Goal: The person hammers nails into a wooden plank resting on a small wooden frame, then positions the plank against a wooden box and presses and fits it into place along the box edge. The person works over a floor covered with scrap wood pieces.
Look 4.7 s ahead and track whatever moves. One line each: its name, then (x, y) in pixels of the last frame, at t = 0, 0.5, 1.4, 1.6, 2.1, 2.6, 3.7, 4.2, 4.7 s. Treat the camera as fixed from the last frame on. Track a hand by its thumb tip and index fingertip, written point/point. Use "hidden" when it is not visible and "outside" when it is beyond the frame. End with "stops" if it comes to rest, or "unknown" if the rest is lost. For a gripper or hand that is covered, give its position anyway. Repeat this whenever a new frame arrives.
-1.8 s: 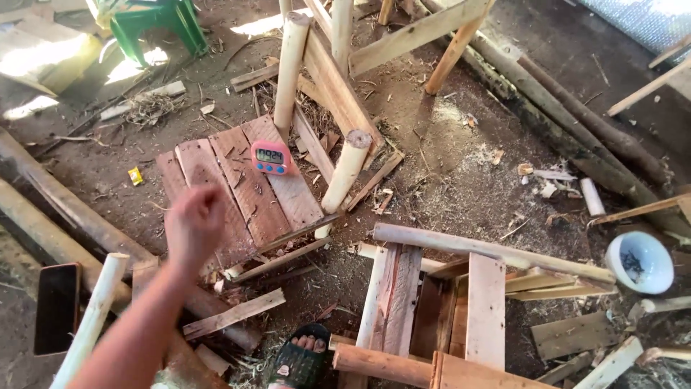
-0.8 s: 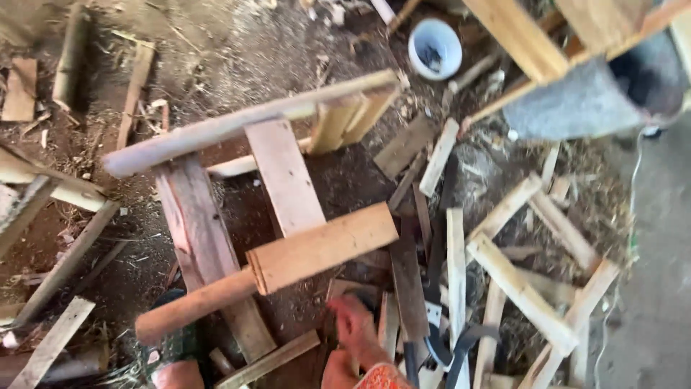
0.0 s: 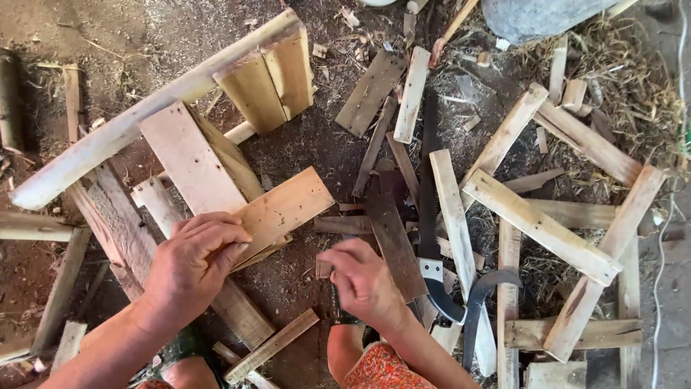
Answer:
short flat wooden plank: (272, 214) (292, 197) (257, 220) (272, 208) (277, 207) (277, 207) (275, 215) (275, 215) (257, 222)
left hand: (244, 247)/(246, 241) (246, 246)/(248, 235) (249, 240)/(250, 238) (249, 239)/(249, 237) (246, 237)/(248, 234) (246, 232)/(248, 229) (251, 243)/(251, 240) (249, 245)/(251, 242) (233, 229)/(238, 226)
right hand: (337, 267)/(324, 258) (266, 230)/(232, 200) (264, 223)/(247, 190) (276, 235)/(267, 217) (264, 226)/(261, 227) (264, 227)/(258, 225) (255, 249)/(250, 202) (364, 171)/(365, 134) (266, 221)/(254, 209)

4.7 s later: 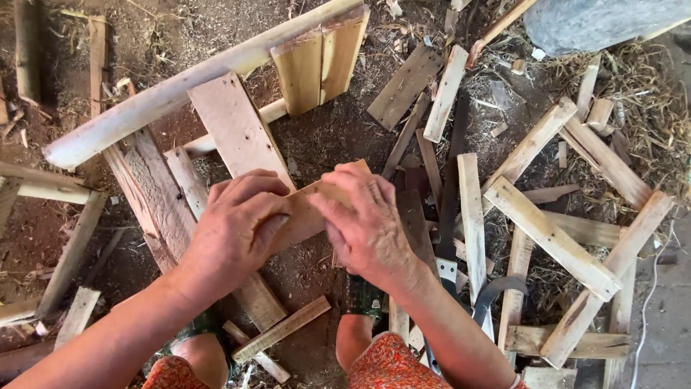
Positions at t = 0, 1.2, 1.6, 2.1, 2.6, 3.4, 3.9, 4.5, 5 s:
short flat wooden plank: (308, 211) (311, 218) (311, 216) (320, 206) (331, 206) (335, 205) (332, 212) (356, 190) (332, 208)
small wooden chair frame: (225, 151) (235, 150) (229, 151) (213, 142) (238, 156) (240, 150) (238, 153) (234, 146) (243, 152)
left hand: (285, 216)/(291, 214) (296, 213)/(298, 210) (296, 213)/(297, 210) (277, 218)/(278, 212) (294, 214)/(294, 218) (301, 218)/(298, 220) (300, 218)/(299, 220) stops
right hand: (320, 212)/(309, 198) (309, 211)/(305, 205) (335, 207)/(318, 211) (402, 268)/(399, 259) (324, 238)/(319, 228) (328, 239)/(323, 217) (351, 231)/(342, 225) (302, 212)/(296, 211) (413, 214)/(412, 195)

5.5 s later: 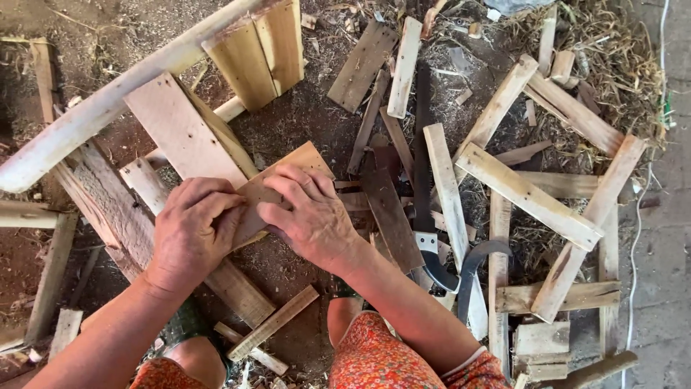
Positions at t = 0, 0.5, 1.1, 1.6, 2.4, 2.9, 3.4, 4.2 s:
short flat wooden plank: (275, 189) (265, 183) (278, 171) (271, 175) (258, 195) (258, 192) (262, 188) (266, 192)
small wooden chair frame: (175, 149) (157, 140) (245, 135) (163, 154) (158, 168) (160, 166) (155, 163) (167, 160)
rusty claw hammer: hidden hidden hidden (471, 245) (292, 221) (310, 209) (356, 189) (297, 217)
left hand: (240, 204)/(240, 204) (222, 206)/(224, 200) (241, 185)/(238, 181) (237, 194)/(239, 187) (235, 202)/(235, 200) (236, 194)/(238, 199) (236, 198)/(236, 197) (246, 196)/(242, 201)
right hand: (262, 221)/(261, 204) (351, 215)/(346, 178) (404, 277)/(418, 254) (464, 332)/(450, 292) (285, 264)/(289, 228) (300, 251)/(298, 222) (335, 223)/(344, 203) (284, 256)/(279, 214)

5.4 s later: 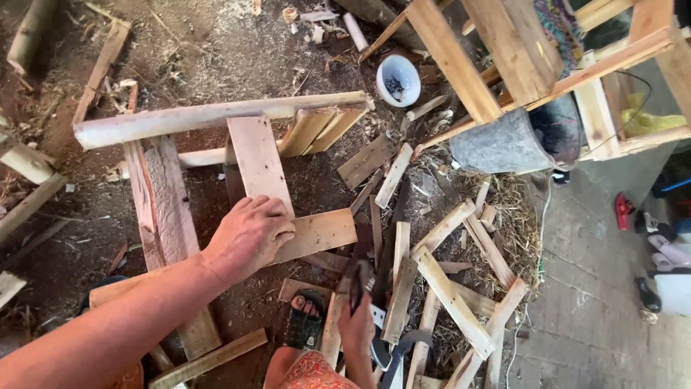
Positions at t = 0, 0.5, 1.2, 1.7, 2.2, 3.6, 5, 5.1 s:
short flat wooden plank: (311, 233) (307, 234) (306, 233) (310, 234) (304, 240) (306, 238) (298, 240) (300, 238)
rusty claw hammer: (357, 290) (357, 300) (355, 328) (354, 292) (356, 273) (349, 263) (337, 271) (357, 271)
left hand: (287, 236)/(285, 234) (289, 237)/(285, 236) (283, 233)/(284, 237) (281, 234)/(283, 236) (282, 233)/(282, 240) (284, 234)/(282, 239) (282, 265)/(274, 220) (283, 266)/(274, 218)
right hand: (347, 302)/(361, 295) (292, 228)/(298, 231) (334, 235)/(328, 224) (348, 310)/(361, 292) (341, 298)/(362, 268) (332, 289)/(347, 254) (325, 296)/(336, 261) (336, 297)/(353, 263)

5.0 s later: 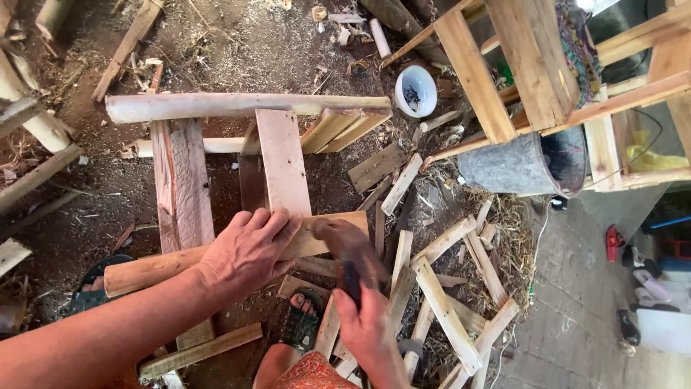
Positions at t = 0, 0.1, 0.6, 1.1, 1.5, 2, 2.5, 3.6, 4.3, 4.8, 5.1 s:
rusty claw hammer: (351, 270) (373, 272) (399, 281) (375, 293) (343, 270) (380, 274) (358, 262) (370, 261) (384, 251) (337, 257) (402, 275)
right hand: (339, 294)/(354, 260) (353, 296)/(375, 264) (369, 294)/(405, 260) (356, 305)/(362, 266) (338, 290)/(350, 252) (365, 301)/(382, 265) (352, 267)/(358, 226) (362, 286)/(382, 242) (368, 284)/(391, 235) (335, 290)/(341, 270) (371, 297)/(392, 270)

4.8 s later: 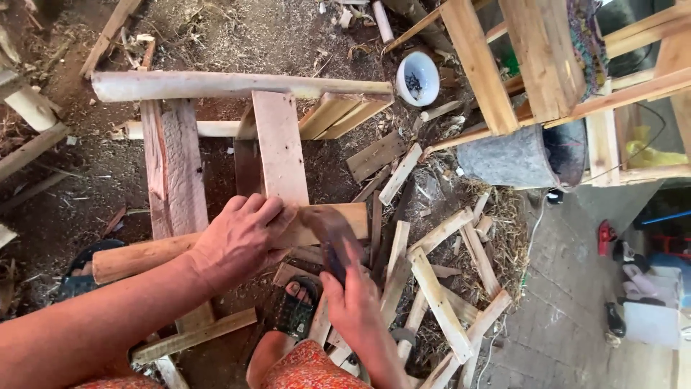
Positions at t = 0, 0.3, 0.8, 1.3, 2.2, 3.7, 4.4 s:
rusty claw hammer: (335, 251) (400, 270) (412, 276) (409, 277) (411, 280) (387, 275) (336, 249)
right hand: (332, 284)/(339, 264) (369, 293)/(393, 266) (392, 296)/(399, 261) (399, 284)/(409, 256) (385, 311)/(388, 281) (365, 304)/(365, 283) (331, 277)/(343, 243)

